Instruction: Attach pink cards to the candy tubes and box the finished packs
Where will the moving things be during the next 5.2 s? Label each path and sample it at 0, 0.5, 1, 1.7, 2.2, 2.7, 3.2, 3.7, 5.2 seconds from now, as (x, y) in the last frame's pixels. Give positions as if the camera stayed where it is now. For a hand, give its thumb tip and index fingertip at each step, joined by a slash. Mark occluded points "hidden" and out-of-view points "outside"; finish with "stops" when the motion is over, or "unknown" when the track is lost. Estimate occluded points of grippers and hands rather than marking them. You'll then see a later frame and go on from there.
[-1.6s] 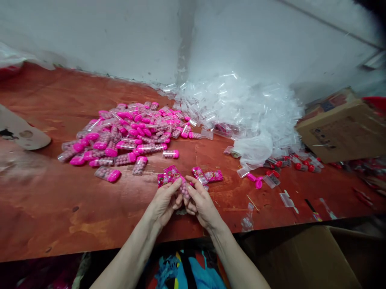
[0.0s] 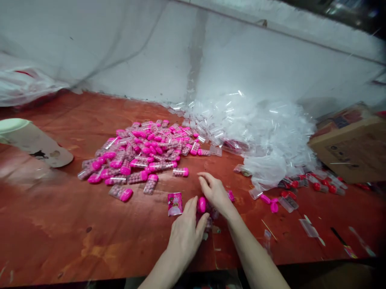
pink-capped candy tube: (180, 172) (186, 170) (193, 203) (196, 199) (196, 205) (199, 204) (193, 214) (193, 215) (203, 207)
pink printed card sleeve: (175, 204) (175, 203) (176, 202) (181, 211) (183, 216) (176, 205) (180, 205) (176, 206) (203, 207)
left hand: (206, 214)/(201, 197) (174, 212)/(181, 197) (180, 209)/(184, 200) (186, 213)/(185, 211) (185, 206)/(183, 214) (175, 200)/(170, 206) (180, 202)/(184, 213) (187, 207)/(188, 220) (172, 206)/(172, 202)
right hand: (202, 177)/(198, 174) (184, 174)/(183, 173) (188, 205)/(190, 190) (188, 204)/(191, 188) (187, 208)/(193, 192) (199, 201)/(196, 190) (189, 213)/(190, 197) (188, 222)/(191, 199) (202, 209)/(203, 195)

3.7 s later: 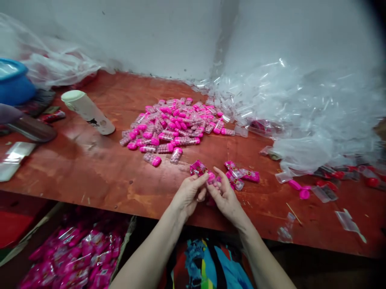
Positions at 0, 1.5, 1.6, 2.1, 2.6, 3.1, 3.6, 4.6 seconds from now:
pink-capped candy tube: (213, 182) (224, 177) hidden hidden hidden hidden hidden hidden
pink printed card sleeve: (200, 169) (224, 177) hidden hidden hidden hidden hidden hidden
pink-capped candy tube: (227, 132) (227, 132) (227, 132) (227, 132) (227, 132) (227, 132) (225, 128) (207, 177)
pink printed card sleeve: hidden (196, 172) (196, 172) (194, 171) (198, 171) (200, 165) (194, 157) (198, 167)
left hand: (209, 173)/(209, 185) (194, 172)/(194, 170) (190, 172)/(191, 168) (193, 175)/(192, 172) (200, 173)/(198, 181) (202, 166)/(198, 172) (194, 157)/(188, 167) (199, 168)/(198, 175)
right hand: (209, 187)/(212, 170) (222, 179)/(224, 168) (217, 176)/(219, 164) (198, 177)/(195, 168) (205, 175)/(202, 168) (204, 167)/(201, 157) (228, 130)/(223, 125) (206, 179)/(208, 169)

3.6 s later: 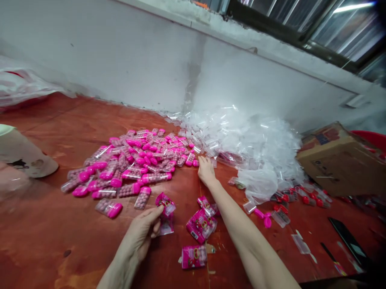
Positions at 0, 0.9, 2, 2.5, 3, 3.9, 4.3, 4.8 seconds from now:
pink-capped candy tube: (198, 163) (181, 230) (181, 240) (184, 239) (196, 230) hidden hidden hidden
pink printed card sleeve: (166, 205) (169, 219) (170, 223) (179, 231) (196, 231) hidden hidden hidden
pink printed card sleeve: hidden hidden hidden hidden (168, 225) (168, 228) (174, 216) (160, 215)
left hand: (165, 206)/(159, 219) (171, 221)/(170, 229) (176, 228)/(179, 241) (183, 234)/(184, 248) (164, 228)/(165, 242) (170, 230)/(166, 244) (158, 233)/(148, 221) (164, 219)/(161, 228)
right hand: (201, 165)/(196, 160) (179, 234)/(182, 218) (183, 249)/(182, 224) (184, 250)/(184, 224) (195, 224)/(197, 205) (175, 225)/(173, 212) (179, 218)/(178, 202) (165, 216)/(161, 206)

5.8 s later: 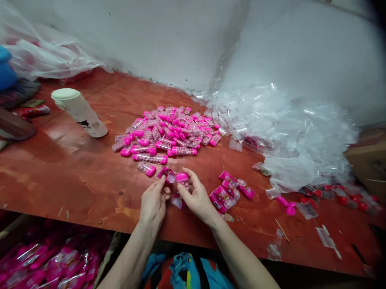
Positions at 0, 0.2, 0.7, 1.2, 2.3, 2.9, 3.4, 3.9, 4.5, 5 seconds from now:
pink-capped candy tube: (184, 181) (187, 186) (199, 194) (204, 198) (203, 199) (222, 200) hidden hidden hidden hidden
pink printed card sleeve: (167, 174) (176, 177) (194, 187) (197, 189) (201, 194) (221, 199) hidden hidden hidden hidden
pink printed card sleeve: hidden hidden hidden hidden (186, 198) (185, 195) (184, 197) (181, 192) (165, 190) (156, 185)
left hand: (169, 176)/(166, 182) (177, 180)/(176, 182) (196, 191)/(198, 197) (204, 194)/(205, 202) (208, 201)/(207, 219) (181, 193)/(177, 193) (177, 193)/(177, 193) (179, 192)/(173, 185) (169, 189)/(165, 199) (158, 184)/(157, 194)
right hand: (179, 185)/(182, 169) (182, 193)/(189, 175) (199, 199)/(195, 182) (201, 204)/(202, 190) (208, 207)/(205, 193) (223, 195)/(228, 180) (192, 194)/(188, 191) (184, 193)/(186, 181) (172, 186)/(164, 179) (177, 158)/(172, 151)

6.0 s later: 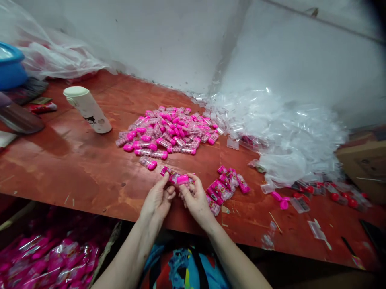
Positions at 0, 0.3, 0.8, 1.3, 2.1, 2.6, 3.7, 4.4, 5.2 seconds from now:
pink-capped candy tube: (184, 182) (185, 186) (188, 190) (185, 193) (187, 194) stops
pink printed card sleeve: (169, 173) (176, 173) (178, 177) (175, 182) (177, 182) (178, 183) (181, 179) (180, 181) (184, 185)
left hand: (171, 173)/(170, 176) (180, 176)/(182, 185) (185, 183)/(186, 196) (180, 179)/(180, 193) (180, 180)/(178, 189) (189, 185)/(184, 201) (190, 186)/(192, 194) (188, 187)/(189, 198) (190, 189)/(191, 200)
right hand: (181, 186)/(185, 176) (184, 188)/(186, 179) (189, 189)/(185, 182) (192, 190)/(185, 181) (190, 204)/(189, 189) (188, 206)/(190, 187) (194, 196)/(191, 183) stops

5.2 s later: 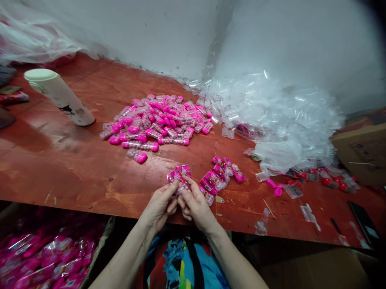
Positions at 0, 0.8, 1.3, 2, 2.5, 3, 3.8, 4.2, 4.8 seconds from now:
pink-capped candy tube: (181, 185) (179, 184) (181, 184) (205, 161) stops
pink printed card sleeve: (175, 177) (177, 181) (182, 184) (205, 161) stops
pink-capped candy tube: (137, 156) (137, 156) (137, 156) (130, 155) (176, 176) (196, 188) (219, 183) (201, 188) (204, 177)
pink printed card sleeve: hidden hidden (183, 173) (183, 173) (183, 173) (183, 173) (185, 172) (184, 173) (190, 181)
left hand: (180, 182)/(182, 193) (181, 181)/(184, 186) (179, 186)/(177, 175) (157, 183)/(160, 189) (172, 182)/(172, 183) (199, 194)/(194, 199) (188, 181)/(189, 170) (185, 182)/(188, 176) (190, 183)/(188, 178)
right hand: (184, 189)/(181, 178) (184, 190)/(182, 182) (187, 190)/(186, 185) (133, 161)/(132, 155) (176, 187)/(180, 164) (187, 197)/(193, 176) (214, 183)/(208, 178) (200, 191)/(196, 181) (194, 178)/(196, 171)

